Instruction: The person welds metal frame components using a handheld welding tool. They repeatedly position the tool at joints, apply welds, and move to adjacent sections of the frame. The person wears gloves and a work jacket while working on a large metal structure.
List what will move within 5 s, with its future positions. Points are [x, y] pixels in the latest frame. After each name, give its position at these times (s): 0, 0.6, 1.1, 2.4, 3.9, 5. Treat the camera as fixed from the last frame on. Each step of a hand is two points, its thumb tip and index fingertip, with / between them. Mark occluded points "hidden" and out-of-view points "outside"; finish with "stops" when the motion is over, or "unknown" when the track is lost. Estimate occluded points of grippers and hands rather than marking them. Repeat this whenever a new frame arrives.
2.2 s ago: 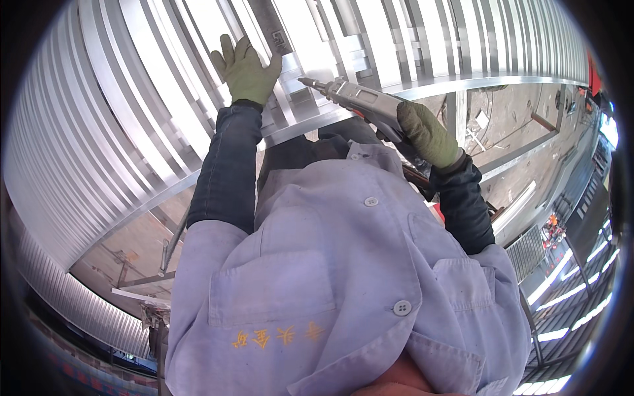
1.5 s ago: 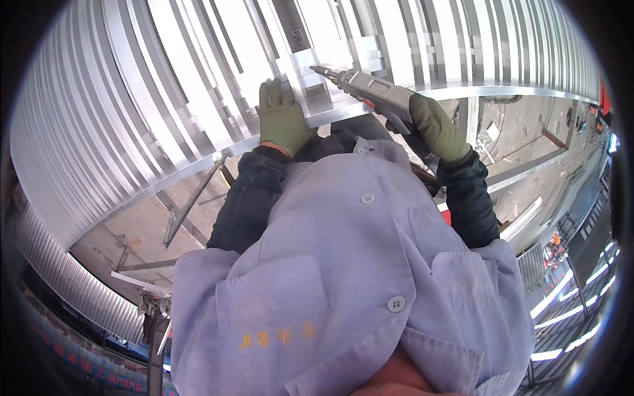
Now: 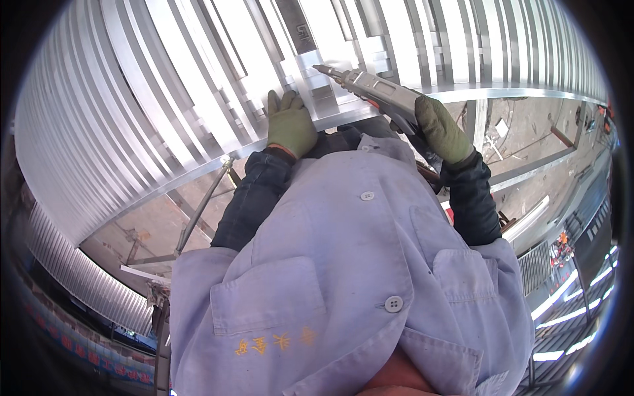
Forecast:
gray handheld laser welding gun: [388, 95] [404, 83] [405, 95] [390, 103] [344, 83] [346, 80]
left hand: [310, 125]/[304, 115] [303, 48]/[271, 41] [295, 48]/[273, 48] [296, 46]/[274, 46] [300, 46]/[271, 35] [299, 45]/[270, 40]
right hand: [418, 106]/[391, 101] [437, 96]/[402, 91] [445, 102]/[401, 102] [414, 103]/[397, 107] [340, 67]/[371, 91] [344, 65]/[366, 87]

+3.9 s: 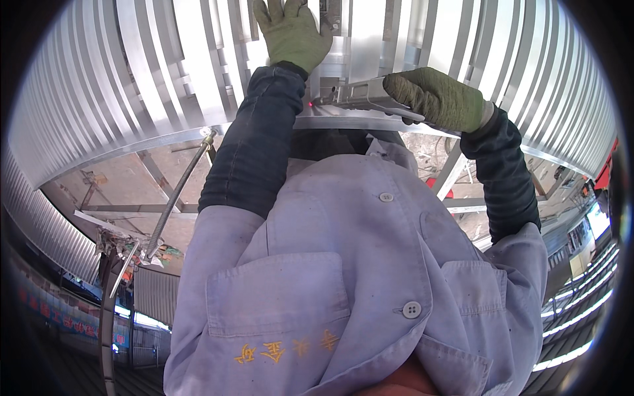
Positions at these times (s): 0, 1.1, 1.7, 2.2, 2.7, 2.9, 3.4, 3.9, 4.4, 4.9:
gray handheld laser welding gun: [374, 95] [377, 93] [448, 105] [403, 83] [331, 130] [313, 146] [297, 114] [270, 81] [268, 88] [282, 74]
left hand: [326, 25]/[298, 2] [325, 23]/[294, 7] [326, 22]/[294, 8] [309, 167]/[308, 163] [232, 175]/[231, 171] [206, 174]/[205, 169] [171, 144]/[169, 141] [207, 134]/[195, 112] [213, 129]/[207, 107] [208, 120]/[210, 111]
right hand: [384, 83]/[395, 109] [391, 83]/[390, 102] [482, 117]/[456, 103] [455, 106]/[401, 93] [363, 166]/[334, 124] [340, 196]/[321, 142] [328, 145]/[300, 114] [292, 108]/[276, 83] [284, 126]/[271, 85] [300, 114]/[288, 72]

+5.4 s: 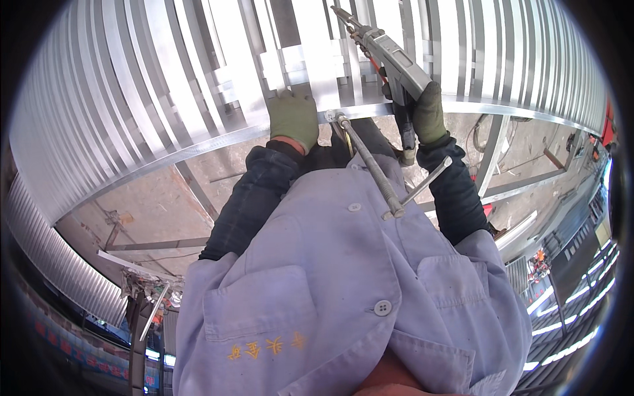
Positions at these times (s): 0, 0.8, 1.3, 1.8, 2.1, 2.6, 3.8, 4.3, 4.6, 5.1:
gray handheld laser welding gun: [401, 63] [403, 63] [402, 60] [387, 69] [371, 74] [370, 73] [381, 75] [388, 75] [392, 74] [413, 74]
left hand: [304, 114]/[305, 107] [304, 113]/[306, 108] [307, 114]/[306, 104] [246, 92]/[243, 104] [246, 93]/[245, 108] [245, 93]/[244, 107] [245, 92]/[239, 108] [243, 93]/[239, 110] [243, 92]/[239, 109] [245, 93]/[235, 107]
right hand: [434, 85]/[390, 71] [437, 86]/[393, 66] [441, 77]/[392, 68] [409, 61]/[403, 65] [389, 57]/[391, 73] [390, 64]/[386, 54] [408, 66]/[382, 44] [407, 58]/[391, 49] [417, 65]/[393, 50] [439, 72]/[421, 53]

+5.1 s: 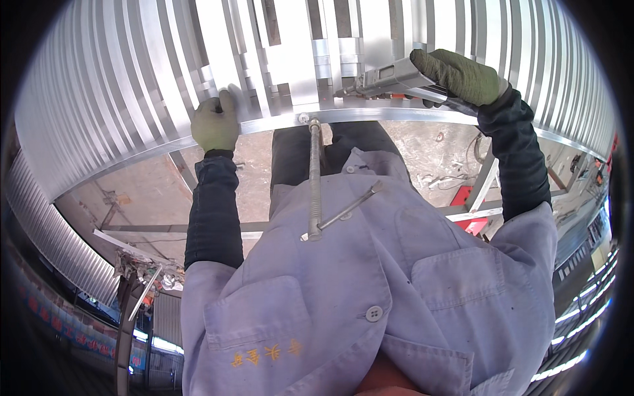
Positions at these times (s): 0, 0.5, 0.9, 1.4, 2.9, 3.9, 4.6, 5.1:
gray handheld laser welding gun: [398, 77] [401, 84] [401, 88] [398, 91] [399, 89] [390, 86] [390, 84] [397, 84]
left hand: [229, 90]/[221, 103] [291, 49]/[275, 44] [350, 33]/outside [337, 35]/[309, 26] [338, 35]/[305, 30] [337, 33]/[310, 19] [340, 31]/[310, 29] [338, 32]/[306, 30]
right hand: [427, 77]/[409, 55] [432, 87]/[408, 64] [411, 82]/[414, 86] [412, 87]/[418, 86] [406, 82]/[408, 85] [397, 79]/[401, 82] [406, 79]/[399, 78] [409, 74]/[407, 81]

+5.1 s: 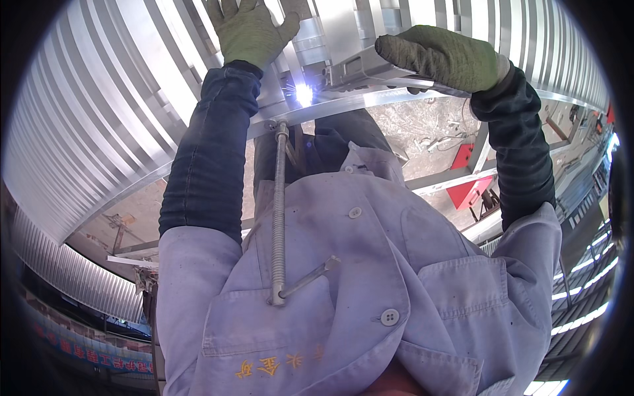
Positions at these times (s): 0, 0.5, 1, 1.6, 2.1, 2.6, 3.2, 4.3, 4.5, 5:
gray handheld laser welding gun: [369, 69] [399, 66] [377, 67] [369, 47] [372, 49] [370, 50] [367, 53] [367, 54] [367, 50] [249, 47]
left hand: [292, 15]/[257, 21] [296, 15]/[260, 8] [178, 55]/[164, 48] [215, 146]/[196, 132] [217, 141]/[204, 129] [168, 94]/[148, 79] [200, 64]/[177, 71] [203, 64]/[175, 62] [188, 70]/[164, 60] [138, 137]/[135, 139]
right hand: [379, 59]/[382, 60] [440, 86]/[425, 34] [447, 96]/[375, 64] [412, 77]/[369, 49] [415, 85]/[369, 50] [409, 80]/[365, 49] [404, 86]/[362, 53] [399, 88]/[365, 51] [402, 84]/[364, 46] [239, 20]/[276, 41]

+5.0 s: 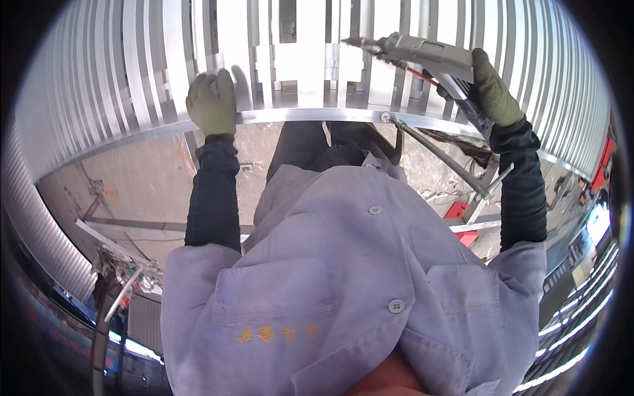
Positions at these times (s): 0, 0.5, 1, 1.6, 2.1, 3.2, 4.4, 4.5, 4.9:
gray handheld laser welding gun: [438, 58] [373, 75] [364, 73] [362, 79] [366, 80] [395, 84] [413, 86] [405, 86] [407, 85]
left hand: [227, 74]/[215, 77] [230, 72]/[215, 79] [230, 71]/[214, 77] [229, 73]/[213, 79] [228, 73]/[213, 80] [227, 73]/[213, 80] [356, 51]/[328, 26] [354, 52]/[326, 34] [346, 49]/[320, 43]
right hand: [475, 52]/[435, 63] [389, 57]/[378, 73] [377, 51]/[372, 82] [397, 95]/[369, 50] [405, 95]/[378, 52] [414, 78]/[404, 53] [437, 86]/[414, 64] [431, 86]/[419, 69] [433, 85]/[412, 62]

